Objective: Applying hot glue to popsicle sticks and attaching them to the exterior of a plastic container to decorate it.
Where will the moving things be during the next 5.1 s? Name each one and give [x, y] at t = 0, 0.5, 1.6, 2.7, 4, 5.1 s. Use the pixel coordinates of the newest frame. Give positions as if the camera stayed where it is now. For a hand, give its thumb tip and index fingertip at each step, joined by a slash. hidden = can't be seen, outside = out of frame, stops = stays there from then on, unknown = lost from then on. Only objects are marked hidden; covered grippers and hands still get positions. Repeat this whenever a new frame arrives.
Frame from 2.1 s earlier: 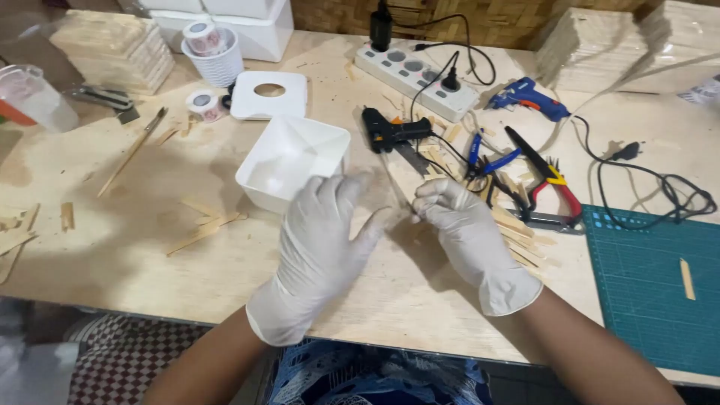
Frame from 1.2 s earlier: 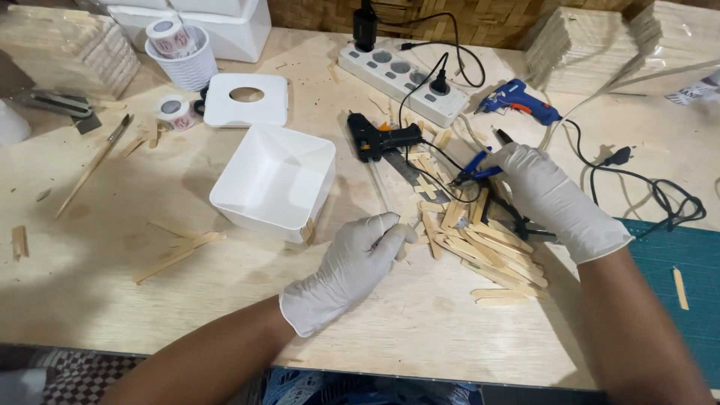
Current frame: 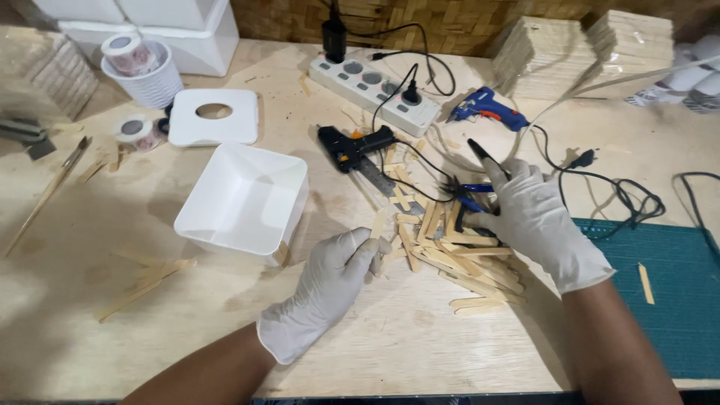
blue-handled cutting pliers: [470, 196] [508, 180] [420, 226] [420, 228] [407, 232] [408, 234]
wooden popsicle stick: [379, 230] [378, 227] [369, 241] stops
left hand: [375, 242]/[384, 256] [372, 241]/[386, 257] [365, 247]/[369, 265] stops
right hand: [470, 225]/[488, 164] [504, 194]/[533, 162] [431, 238]/[419, 215] [425, 236]/[413, 219] [419, 235]/[402, 233] [421, 237]/[408, 231]

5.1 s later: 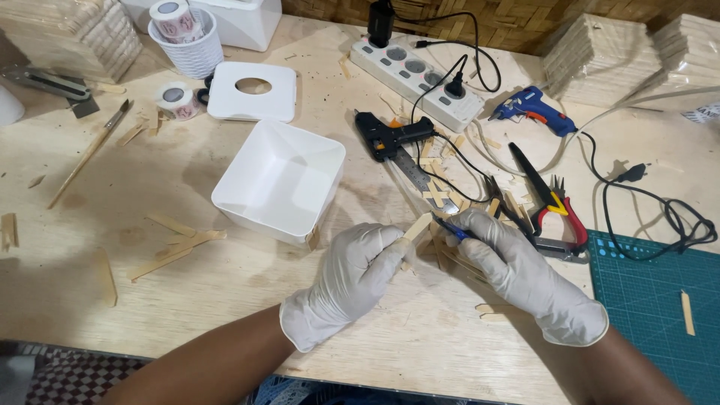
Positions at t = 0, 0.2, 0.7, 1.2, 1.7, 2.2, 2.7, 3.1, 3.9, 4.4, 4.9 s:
blue-handled cutting pliers: [454, 231] [454, 229] [454, 227] [449, 232] [450, 232] [451, 231] [504, 195] [459, 245] [435, 278] stops
black hot glue gun: [385, 135] [385, 135] [385, 135] [385, 135] [385, 135] [385, 135] [385, 135] [385, 135] [385, 135] [391, 126] [547, 42]
wooden popsicle stick: [413, 233] [411, 230] [409, 228] [414, 233] [414, 233] [415, 234] [413, 237] [403, 226] [351, 155] [407, 193] [398, 191]
left hand: [406, 238]/[405, 262] [407, 240]/[399, 264] [403, 235]/[395, 264] [407, 242]/[401, 267] [406, 243]/[404, 267] [406, 244]/[402, 266] [403, 245]/[394, 272] [399, 229]/[401, 258] [350, 177]/[366, 165] [396, 215]/[398, 200] [388, 221]/[396, 216]
right hand: [461, 235]/[447, 227] [461, 234]/[447, 233] [463, 230]/[447, 234] [464, 233]/[447, 244] [464, 231]/[445, 245] [461, 237]/[452, 246] [509, 206]/[502, 203] [447, 260]/[452, 231] [410, 146]/[404, 114] [398, 113]/[407, 117] [510, 80]/[543, 36]

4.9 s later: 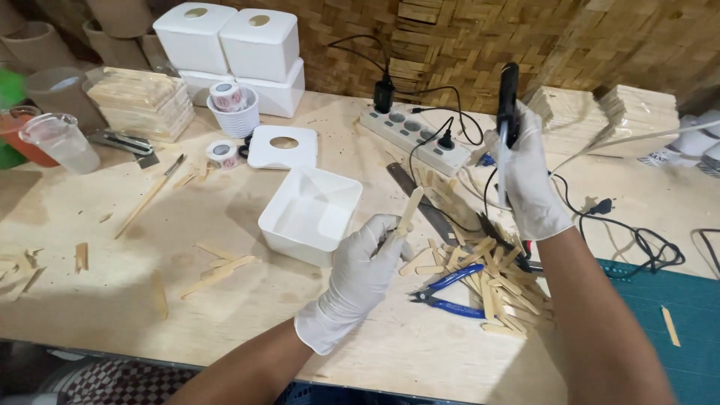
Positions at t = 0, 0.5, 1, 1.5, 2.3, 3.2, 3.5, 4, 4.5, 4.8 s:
black hot glue gun: [509, 107] [529, 187] [477, 238] [474, 237] [473, 237] [468, 236] [461, 239] [446, 197] [381, 175] [381, 175]
wooden popsicle stick: [407, 214] [415, 223] [412, 226] [416, 229] [414, 229] [412, 229] [407, 231] [365, 176] [338, 196] [362, 203]
left hand: [401, 238]/[407, 233] [406, 244]/[407, 252] [407, 247]/[409, 252] [409, 252]/[410, 258] [410, 251]/[414, 257] [407, 253]/[410, 256] [408, 252]/[401, 263] [368, 201]/[372, 206] [336, 220]/[334, 210] [366, 233]/[363, 223]
right hand: [486, 134]/[506, 103] [521, 211]/[513, 207] [480, 251]/[479, 238] [476, 250]/[475, 236] [470, 249]/[467, 228] [467, 249]/[461, 239] [460, 255]/[455, 241] [460, 222]/[460, 192] [393, 183]/[376, 143] [371, 219]/[366, 203]

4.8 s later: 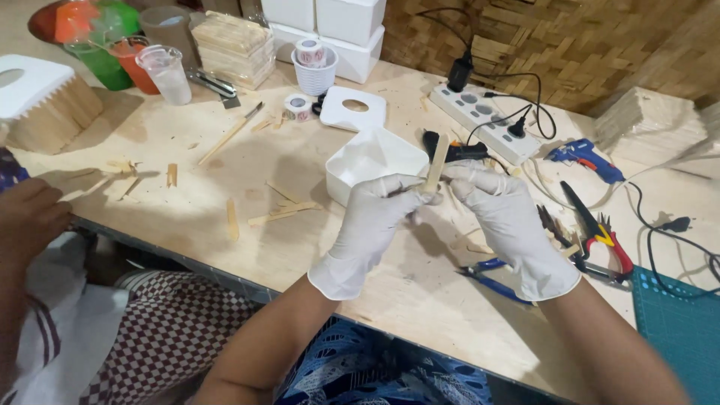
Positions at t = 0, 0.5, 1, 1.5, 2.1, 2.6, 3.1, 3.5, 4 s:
white square plastic container: [374, 166] [374, 166] [377, 170] [453, 200] [446, 217] [445, 218] [444, 220] [440, 219] [439, 218]
wooden popsicle stick: [436, 165] [474, 191] [498, 206] [479, 240] [440, 255] [437, 257] stops
left hand: [436, 194]/[433, 185] [458, 219]/[459, 219] [390, 235]/[391, 197] [464, 270]/[466, 243] [459, 284]/[449, 258] [428, 255]/[435, 261] [427, 259]/[439, 249] [425, 259]/[431, 249] [422, 258]/[429, 246]
right hand: [442, 182]/[439, 167] [457, 206]/[458, 216] [490, 218]/[488, 221] [482, 259]/[497, 243] [449, 284]/[465, 247] [462, 273]/[458, 252] [468, 272]/[453, 257] [468, 270]/[448, 256] [449, 260]/[463, 215]

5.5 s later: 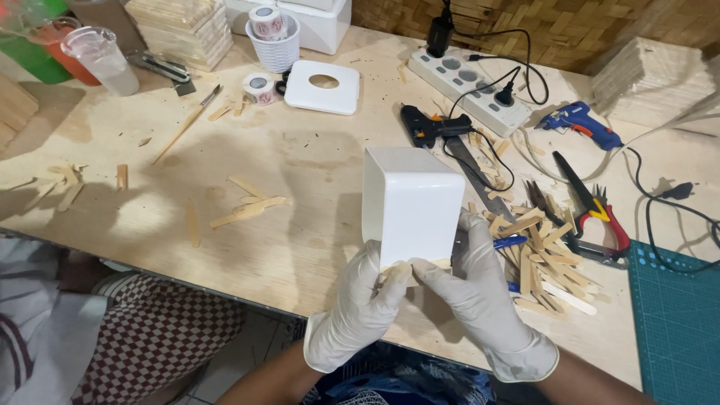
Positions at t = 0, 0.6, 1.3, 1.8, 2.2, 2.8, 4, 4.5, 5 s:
white square plastic container: [413, 211] [409, 213] [404, 217] [392, 212] [366, 135] [385, 151] [381, 155] stops
wooden popsicle stick: [414, 264] [413, 266] [407, 260] [397, 252] hidden hidden hidden hidden hidden
left hand: [405, 265]/[407, 229] [405, 268]/[410, 230] [399, 262]/[398, 231] [403, 254]/[386, 221] [372, 190]/[372, 174] [390, 222]/[386, 191] [409, 181]/[397, 173] [452, 235]/[456, 219] [441, 244]/[441, 246]
right hand: [417, 263]/[440, 210] [422, 264]/[438, 211] [429, 255]/[433, 207] [435, 253]/[432, 207] [541, 174]/[539, 156] [461, 224]/[463, 209] [475, 208]/[464, 202] [469, 215]/[466, 205] [466, 211]/[461, 201]

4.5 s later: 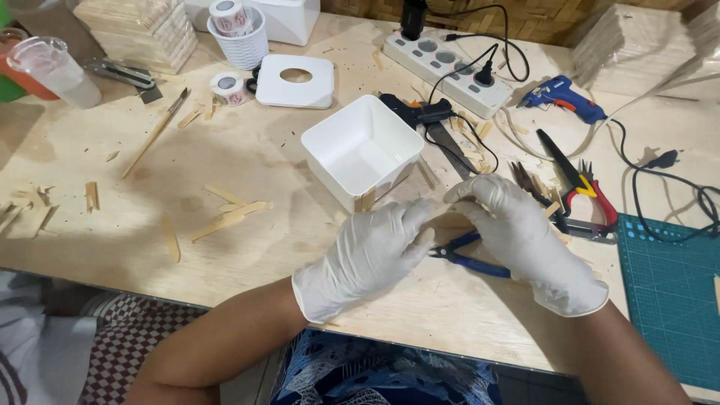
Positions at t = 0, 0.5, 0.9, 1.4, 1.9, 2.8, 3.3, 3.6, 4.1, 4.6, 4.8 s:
black hot glue gun: [412, 113] [412, 113] [412, 113] [402, 111] [536, 117] [500, 222] [502, 225] [495, 226] [498, 227] stops
wooden popsicle stick: [443, 209] [439, 215] [426, 189] [422, 188] [424, 182] [434, 197] [434, 197] [437, 202] [437, 206] stops
left hand: [435, 228]/[438, 212] [425, 238]/[426, 239] [410, 210]/[424, 209] [412, 204]/[422, 215] [412, 207]/[416, 235] [418, 219]/[432, 225] [419, 220]/[426, 235] [420, 228]/[432, 232] [414, 240]/[431, 235] [424, 239]/[428, 244] [427, 236]/[426, 249]
right hand: [453, 203]/[450, 194] [449, 201]/[443, 191] [441, 129]/[444, 94] [420, 124]/[401, 101] [533, 148]/[533, 110] [495, 241]/[496, 223] [484, 238]/[494, 234] [489, 244]/[503, 249] [491, 245]/[485, 229] stops

